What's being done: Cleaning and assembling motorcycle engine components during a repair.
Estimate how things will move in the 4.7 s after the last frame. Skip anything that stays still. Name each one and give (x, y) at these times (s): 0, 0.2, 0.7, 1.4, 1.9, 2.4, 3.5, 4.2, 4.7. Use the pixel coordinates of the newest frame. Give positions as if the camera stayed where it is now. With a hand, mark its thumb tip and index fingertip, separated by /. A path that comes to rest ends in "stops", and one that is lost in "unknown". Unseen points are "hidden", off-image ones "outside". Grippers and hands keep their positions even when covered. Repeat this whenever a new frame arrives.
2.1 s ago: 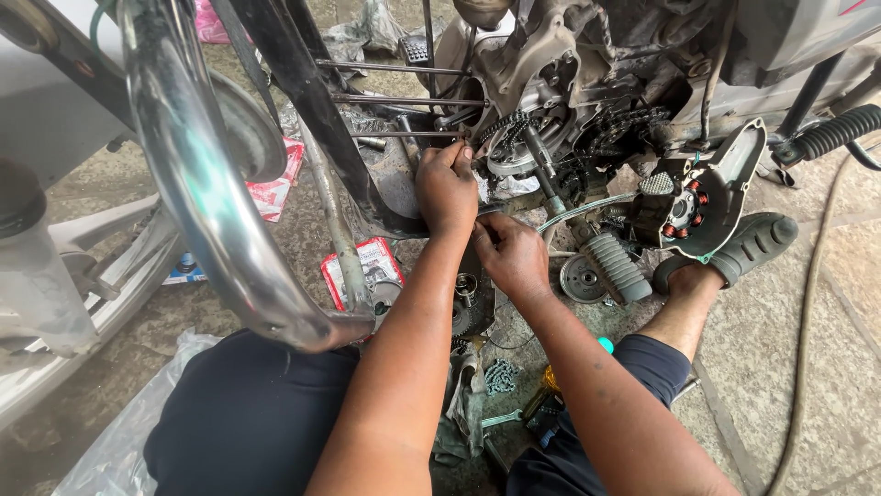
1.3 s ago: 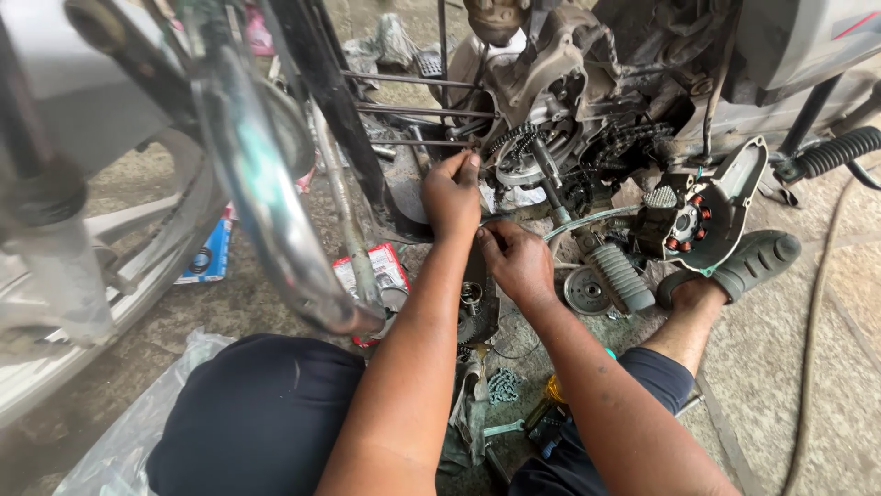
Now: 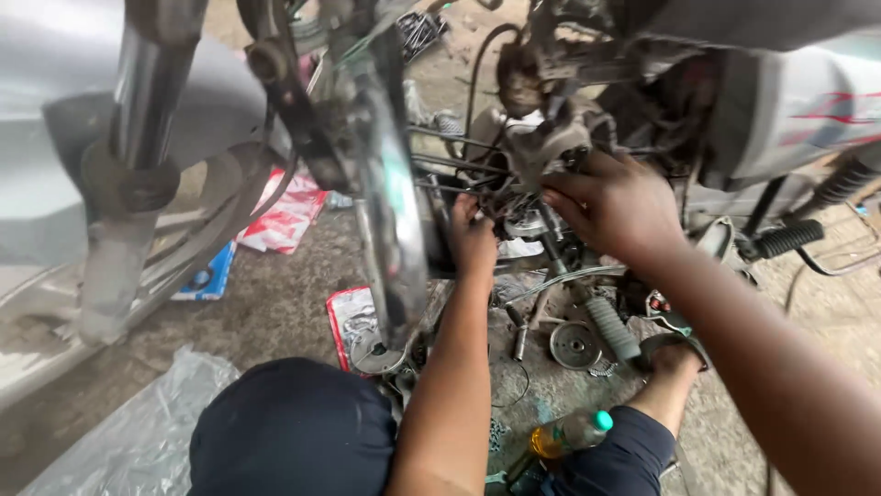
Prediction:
left hand: (490, 220)/(473, 193) (491, 216)/(468, 188) (487, 196)/(476, 179) (491, 209)/(485, 180) (497, 220)/(486, 179) (501, 218)/(492, 182) (502, 218)/(491, 177) (503, 210)/(493, 177) (501, 201)/(491, 180)
right hand: (552, 197)/(551, 178) (517, 182)/(518, 182) (520, 190)/(527, 195) (505, 197)/(511, 199) (523, 193)/(539, 171) (511, 191)/(526, 181) (527, 194)/(523, 166) (518, 203)/(511, 157) (515, 216)/(508, 168)

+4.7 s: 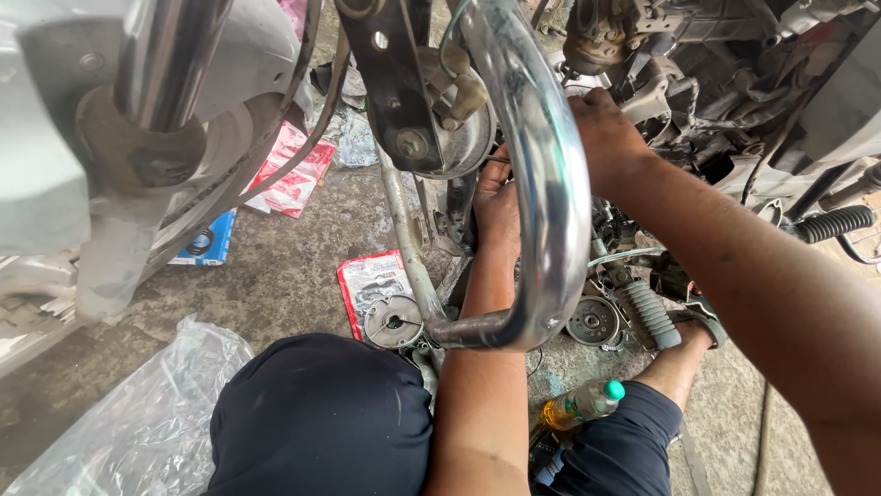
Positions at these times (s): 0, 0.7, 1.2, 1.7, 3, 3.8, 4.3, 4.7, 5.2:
left hand: (534, 168)/(525, 142) (527, 185)/(521, 138) (543, 172)/(535, 142) (532, 178)/(540, 159) (526, 181)/(508, 152) (536, 188)/(522, 145) (539, 189)/(529, 146) (545, 181)/(527, 140) (519, 157)/(513, 137)
right hand: (553, 186)/(549, 129) (589, 94)/(535, 118) (605, 108)/(550, 116) (587, 150)/(586, 144) (548, 189)/(555, 178) (581, 230)/(571, 231) (576, 233)/(566, 232) (601, 141)/(591, 121) (566, 148)/(532, 140)

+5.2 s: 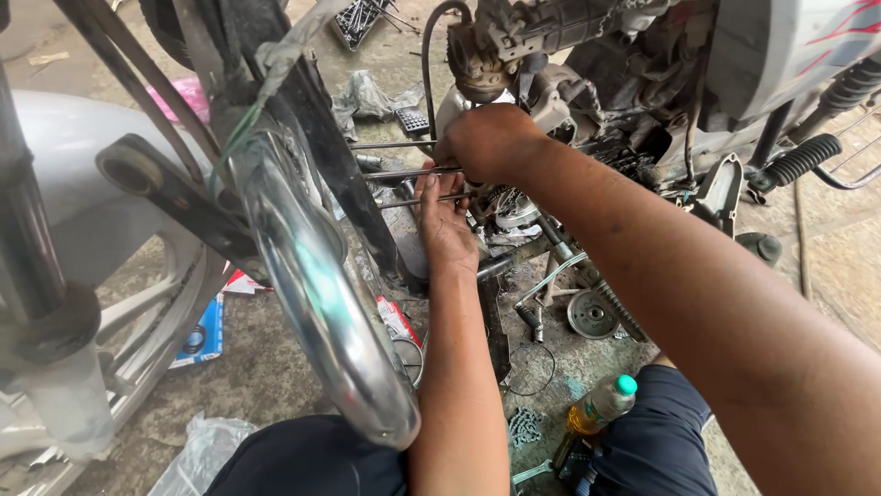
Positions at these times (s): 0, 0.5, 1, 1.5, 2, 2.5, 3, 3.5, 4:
left hand: (432, 182)/(429, 161) (430, 175)/(424, 166) (392, 186)/(390, 177) (390, 183)/(391, 181) (379, 208)/(412, 189) (432, 182)/(431, 184) stops
right hand: (468, 164)/(437, 164) (458, 164)/(446, 161) (457, 164)/(439, 161) (459, 163)/(433, 157) (449, 163)/(430, 158) (446, 159)/(428, 156) (448, 163)/(424, 157) (445, 162)/(423, 157) (440, 166)/(429, 155)

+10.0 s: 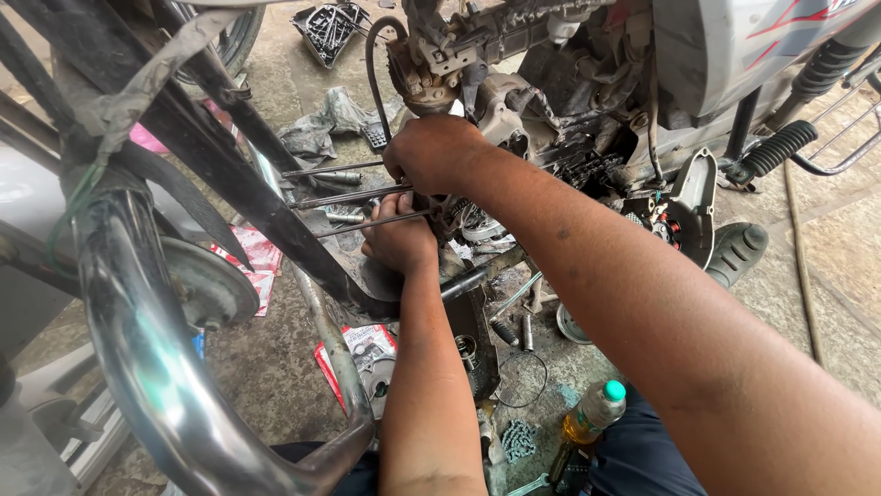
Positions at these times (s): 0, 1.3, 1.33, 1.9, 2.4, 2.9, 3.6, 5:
left hand: (406, 197)/(404, 197) (419, 214)/(423, 212) (419, 214)/(423, 211) (422, 204)/(422, 210) (426, 200)/(427, 208) (427, 204)/(428, 207) stops

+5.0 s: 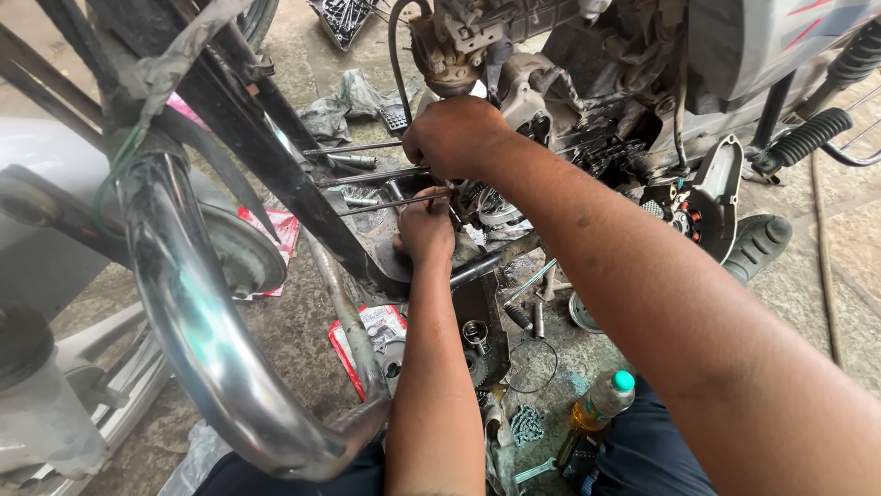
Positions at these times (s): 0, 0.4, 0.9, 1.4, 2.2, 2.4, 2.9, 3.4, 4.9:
left hand: (444, 194)/(448, 193) (441, 196)/(445, 196) (442, 192)/(444, 188) (438, 192)/(442, 190) (441, 199)/(449, 192) (439, 199)/(446, 194) (443, 194)/(445, 187) (438, 195)/(439, 190) (451, 211)/(453, 209)

